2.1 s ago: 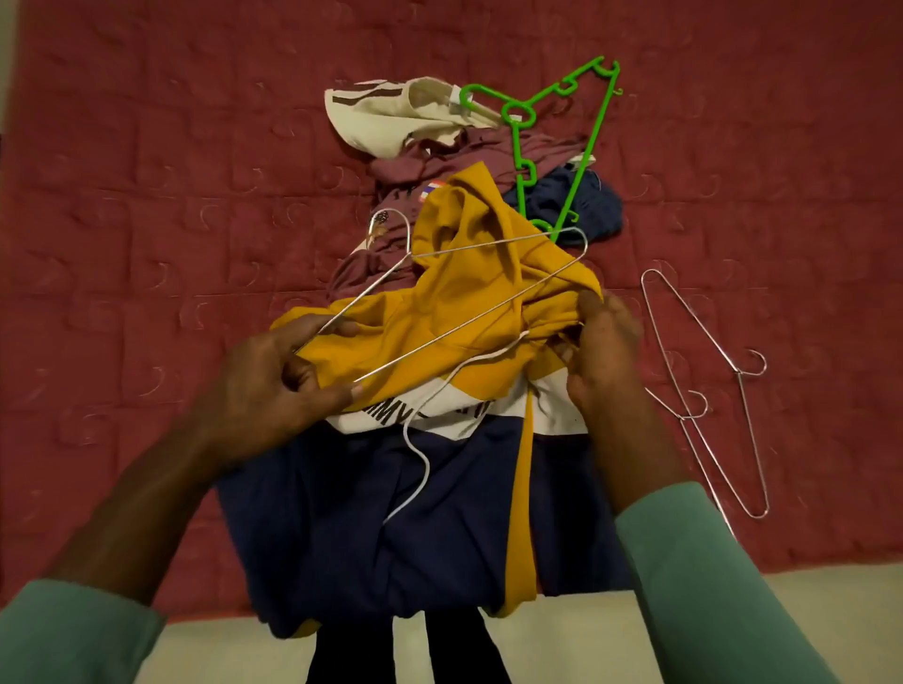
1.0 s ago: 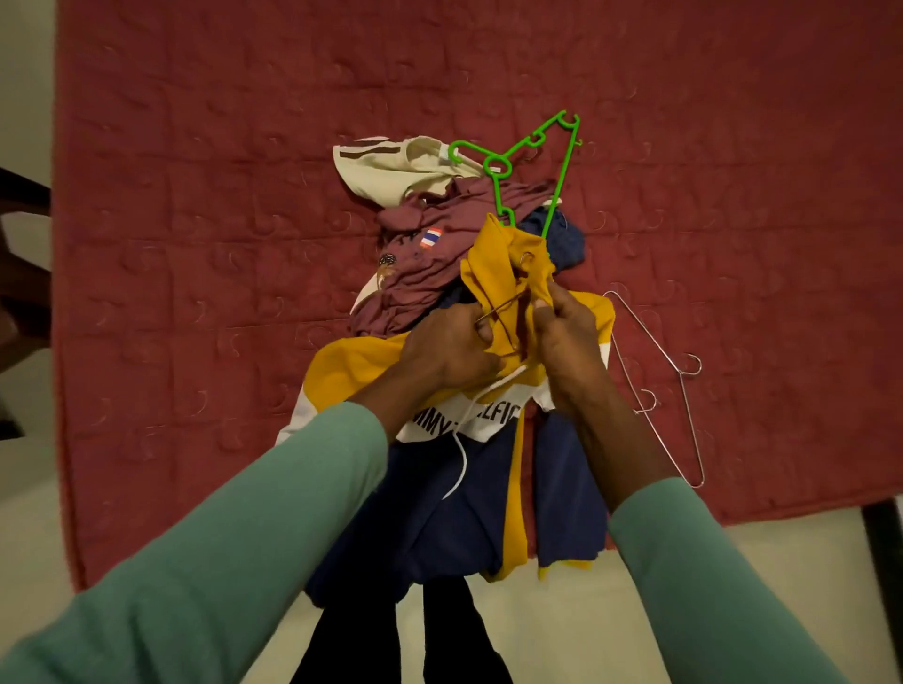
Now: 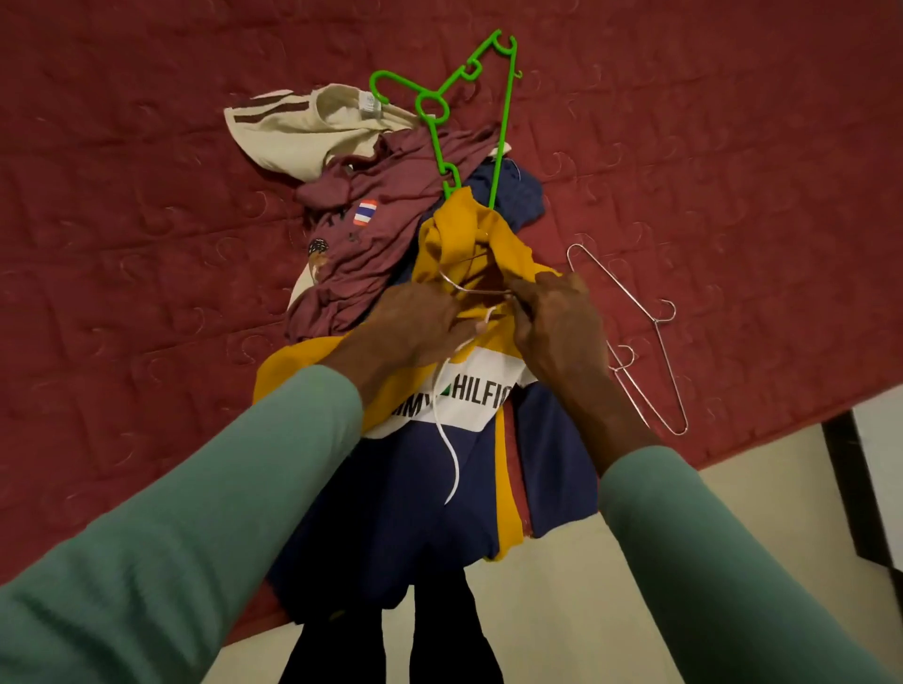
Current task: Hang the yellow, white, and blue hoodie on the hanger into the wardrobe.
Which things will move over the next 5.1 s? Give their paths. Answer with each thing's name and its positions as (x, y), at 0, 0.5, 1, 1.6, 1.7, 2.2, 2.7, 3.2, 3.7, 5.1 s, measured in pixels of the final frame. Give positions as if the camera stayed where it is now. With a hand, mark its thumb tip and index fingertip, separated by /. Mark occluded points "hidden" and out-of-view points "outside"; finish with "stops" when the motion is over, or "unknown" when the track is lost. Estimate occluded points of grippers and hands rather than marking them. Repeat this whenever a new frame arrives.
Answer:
yellow, white and navy hoodie: (435, 409) (409, 423) (413, 419) (390, 435) (328, 482) hidden hidden hidden hidden hidden
silver wire hanger: (483, 292) (396, 315) (421, 293) (346, 275) (263, 285) hidden hidden hidden hidden hidden
left hand: (471, 320)/(454, 304) (355, 370)/(342, 363) (381, 300)/(374, 284) (271, 284)/(277, 276) (169, 298)/(183, 288) unknown
right hand: (513, 297)/(507, 285) (447, 352)/(447, 340) (462, 312)/(461, 298) (464, 321)/(455, 311) (442, 332)/(447, 311) unknown

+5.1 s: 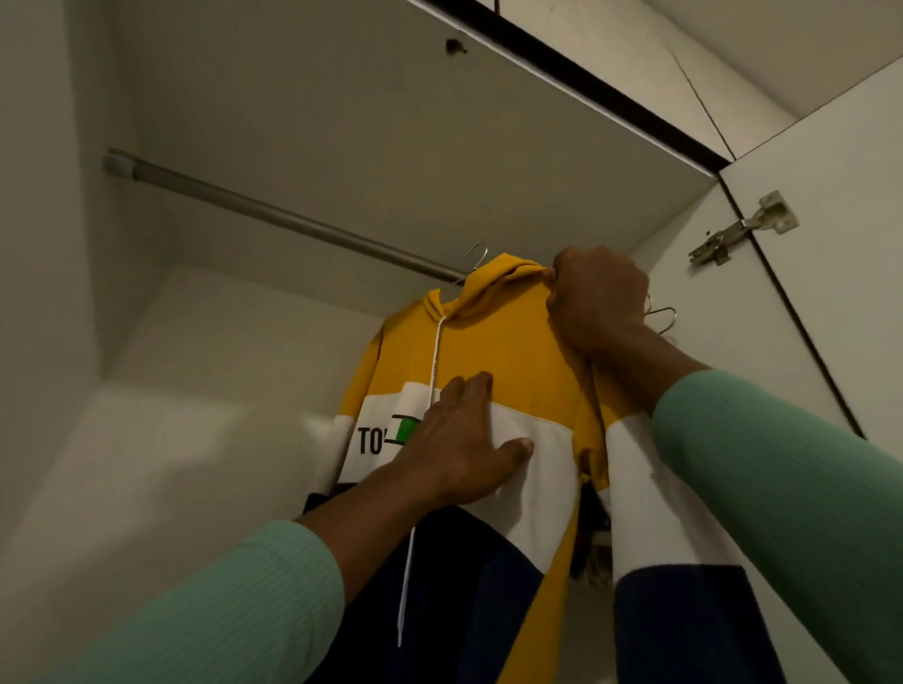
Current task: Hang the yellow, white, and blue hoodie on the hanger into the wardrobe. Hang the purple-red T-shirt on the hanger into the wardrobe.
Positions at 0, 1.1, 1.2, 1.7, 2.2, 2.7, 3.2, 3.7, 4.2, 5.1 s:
yellow, white and navy hoodie: (473, 479) (478, 546) (478, 546) (478, 546) hidden hidden hidden hidden hidden hidden
left hand: (529, 436)/(485, 363) (583, 551)/(564, 467) (662, 635)/(637, 523) unknown
right hand: (567, 280)/(572, 280) (587, 440)/(609, 371) (659, 525)/(667, 439) unknown

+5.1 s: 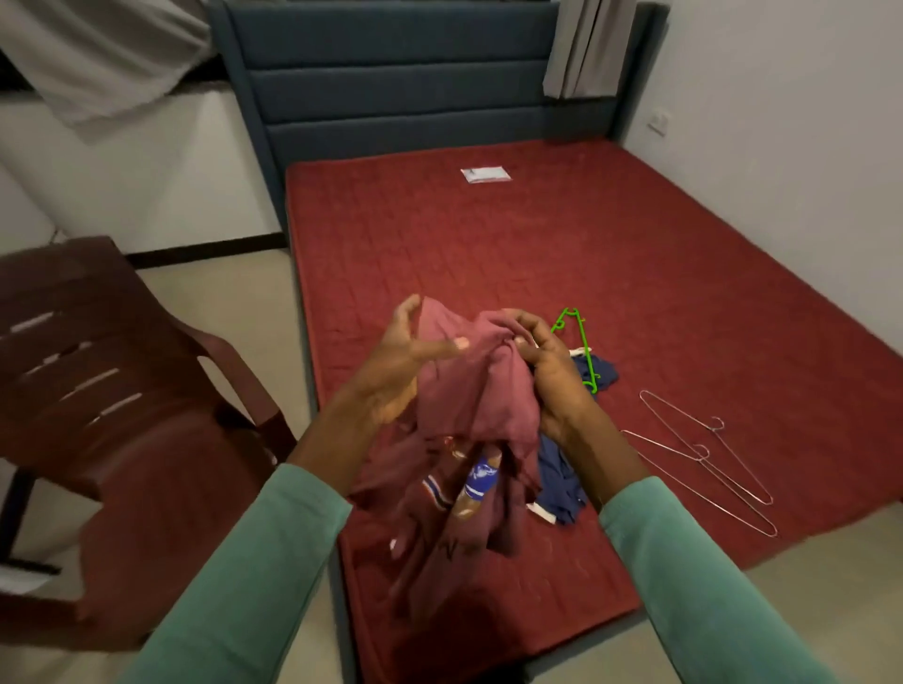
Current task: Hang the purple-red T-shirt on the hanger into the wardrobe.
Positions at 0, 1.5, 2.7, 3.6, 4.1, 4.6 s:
purple-red sleeveless T-shirt: (463, 444) (441, 468) (413, 446) (545, 465) (765, 501) (692, 458)
left hand: (460, 339)/(422, 298) (440, 349)/(445, 345) (378, 281)/(389, 271) (391, 246)/(386, 228) (799, 409)/(792, 422) (441, 409)/(449, 408)
right hand: (507, 353)/(499, 322) (464, 346)/(472, 336) (440, 466)/(457, 472) (751, 408)/(738, 397) outside (809, 227)/(804, 224)

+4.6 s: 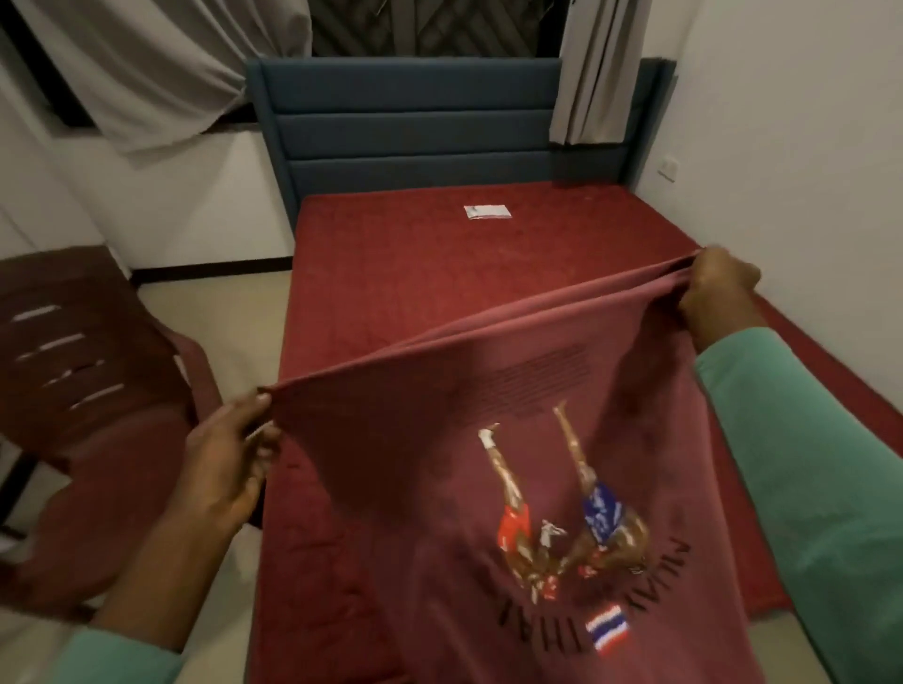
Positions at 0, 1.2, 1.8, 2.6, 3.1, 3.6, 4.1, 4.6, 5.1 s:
purple-red sleeveless T-shirt: (550, 487) (403, 477) (403, 477) (403, 477) (403, 477) (404, 484) stops
green plastic hanger: hidden (507, 372) (521, 370) (401, 600) (416, 620) (403, 647) (447, 612) (448, 605) (493, 585)
left hand: (268, 403)/(265, 401) (403, 468)/(393, 454) (432, 474)/(413, 471) (415, 624)/(401, 574) (393, 601)/(388, 586) (377, 628)/(380, 610) (418, 596)/(420, 582) (417, 592)/(415, 584) (464, 569)/(465, 557)
right hand: (682, 265)/(679, 262) (493, 407)/(503, 393) (525, 404)/(533, 408) (459, 596)/(455, 584) (502, 598)/(510, 575) (516, 564)/(515, 563) (541, 567)/(539, 568) (554, 559)/(551, 566) (555, 568)/(553, 569)

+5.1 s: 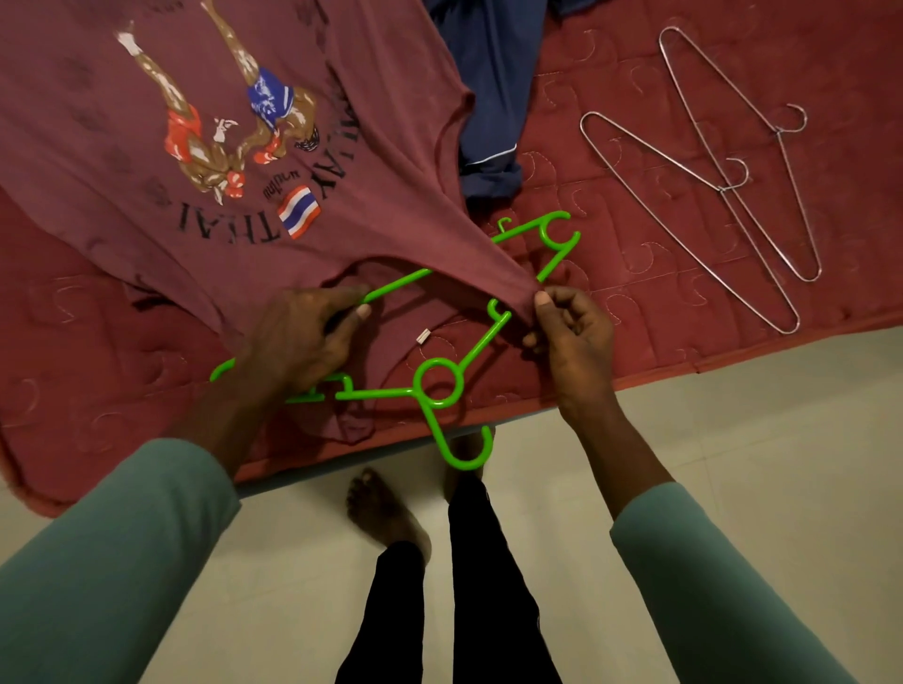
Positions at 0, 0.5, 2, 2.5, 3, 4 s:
purple-red sleeveless T-shirt: (247, 155) (252, 156) (279, 178) (281, 180) (276, 182) (286, 184)
green plastic hanger: (416, 336) (445, 348) (469, 307) (460, 310) (421, 334) (401, 347)
left hand: (364, 307)/(370, 285) (396, 318)/(404, 300) (315, 393)/(279, 404) (235, 401)/(239, 405) (321, 424)/(316, 399) (232, 388)/(236, 406)
right hand: (541, 298)/(537, 300) (546, 310)/(547, 299) (421, 366)/(420, 335) (409, 371)/(398, 341) (401, 399)/(394, 372) (382, 420)/(354, 403)

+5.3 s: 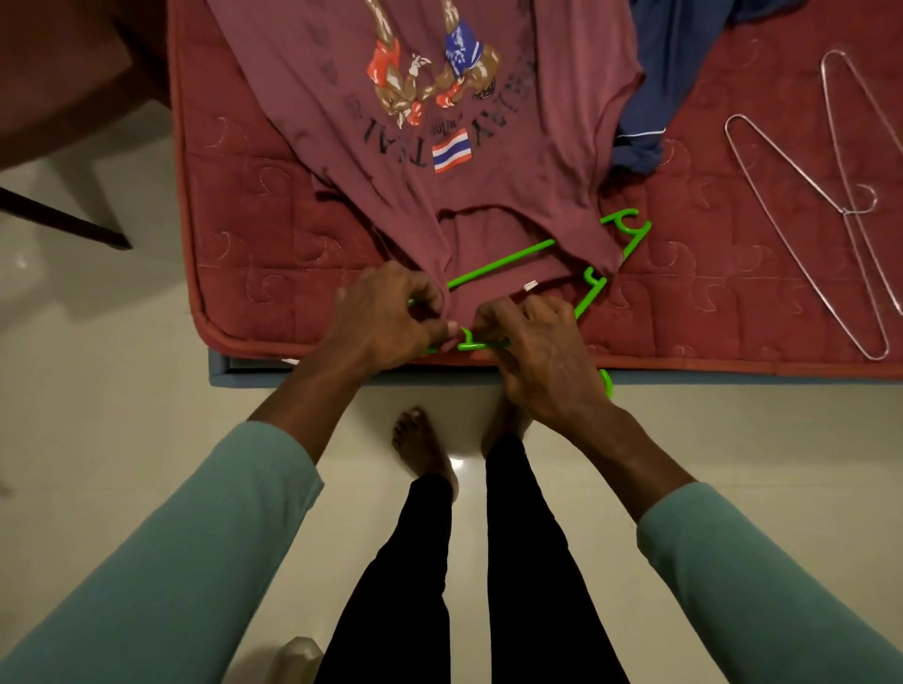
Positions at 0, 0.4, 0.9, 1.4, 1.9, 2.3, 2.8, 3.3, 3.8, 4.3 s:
purple-red sleeveless T-shirt: (437, 113) (437, 109) outside hidden hidden hidden hidden hidden hidden hidden
green plastic hanger: (515, 293) (519, 287) outside hidden hidden hidden hidden hidden hidden hidden
left hand: (456, 332)/(438, 319) (465, 353)/(426, 298) (559, 177)/(437, 64) unknown
right hand: (495, 350)/(486, 323) (519, 342)/(540, 303) (776, 92)/(722, 94) unknown

